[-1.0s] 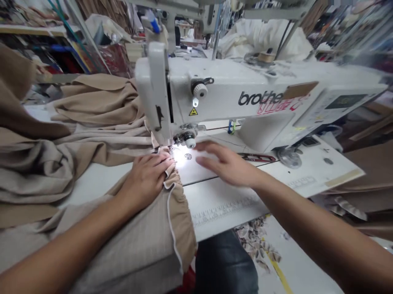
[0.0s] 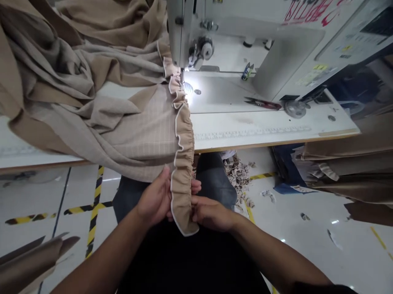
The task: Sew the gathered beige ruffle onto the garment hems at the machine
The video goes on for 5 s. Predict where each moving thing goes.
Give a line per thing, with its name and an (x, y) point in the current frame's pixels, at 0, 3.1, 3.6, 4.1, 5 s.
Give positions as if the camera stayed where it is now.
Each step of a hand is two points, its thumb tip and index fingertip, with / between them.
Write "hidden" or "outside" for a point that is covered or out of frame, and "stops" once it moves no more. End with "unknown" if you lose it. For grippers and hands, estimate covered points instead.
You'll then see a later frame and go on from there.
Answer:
gathered beige ruffle strip: (184, 155) (182, 138) (182, 129) (181, 120) (181, 121)
beige striped garment: (117, 114) hidden hidden (113, 101) (120, 97)
right hand: (193, 223)/(175, 216) (196, 163)/(179, 138) (201, 129)/(193, 115) (193, 133)/(185, 123) (189, 120)/(184, 114)

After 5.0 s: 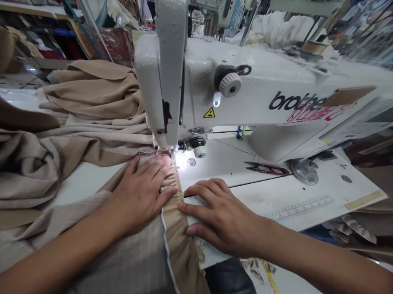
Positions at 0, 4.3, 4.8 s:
gathered beige ruffle strip: (176, 225) (183, 248) (180, 233)
beige striped garment: (92, 196) hidden (67, 196)
right hand: (186, 231)/(179, 209) (198, 215)/(183, 197) (187, 218)/(177, 201)

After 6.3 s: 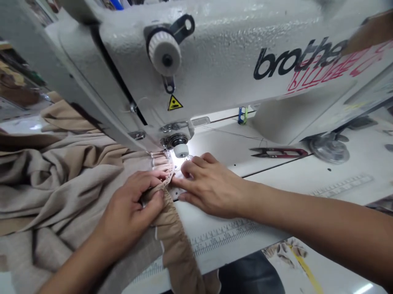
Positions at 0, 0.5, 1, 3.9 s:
gathered beige ruffle strip: (171, 225) (177, 223) (180, 226) (173, 227)
left hand: (162, 191)/(165, 190) (173, 203)/(180, 199) (177, 204)/(183, 200) unknown
right hand: (176, 196)/(173, 181) (196, 170)/(188, 168) (186, 191)/(173, 187) (185, 199)/(170, 197)

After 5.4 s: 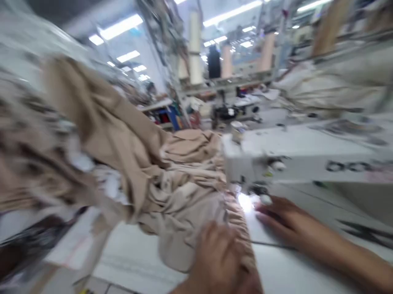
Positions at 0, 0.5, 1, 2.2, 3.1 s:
gathered beige ruffle strip: (241, 233) (227, 209) (233, 241) (248, 269) (242, 248)
beige striped garment: (175, 200) (178, 195) (165, 213) (179, 202) (187, 192)
left hand: (246, 267)/(244, 249) (246, 249)/(228, 249) outside outside (238, 217)/(235, 198)

